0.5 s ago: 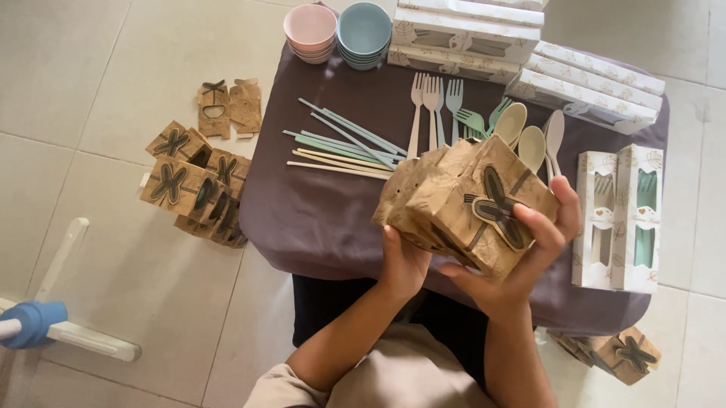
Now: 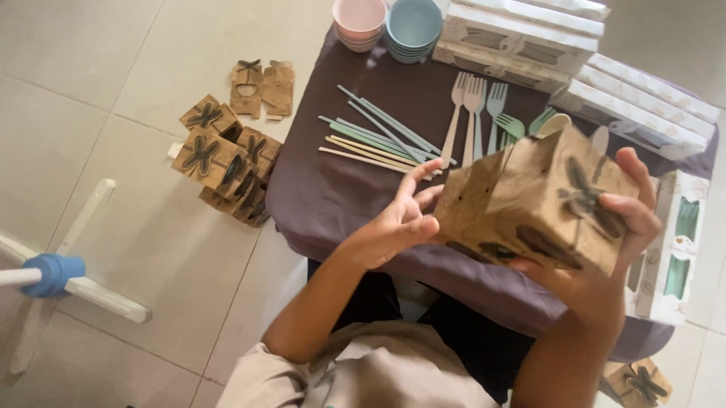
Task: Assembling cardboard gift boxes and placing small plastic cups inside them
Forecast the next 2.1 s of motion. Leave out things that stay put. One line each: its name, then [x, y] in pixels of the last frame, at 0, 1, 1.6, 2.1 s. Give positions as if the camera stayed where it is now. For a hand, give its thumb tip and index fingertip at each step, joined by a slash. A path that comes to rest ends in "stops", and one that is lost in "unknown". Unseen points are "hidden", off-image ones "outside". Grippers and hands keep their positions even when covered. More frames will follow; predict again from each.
stack of brown cardboard gift boxes: [533, 206] [226, 239] [242, 245] [234, 246]
left hand: [429, 217]/[442, 167] [157, 254]/[202, 201] [203, 254]/[235, 235] [191, 243]/[210, 229]
right hand: [515, 262]/[603, 198] [245, 265]/[255, 176] [249, 250]/[256, 222] [255, 258]/[259, 225]

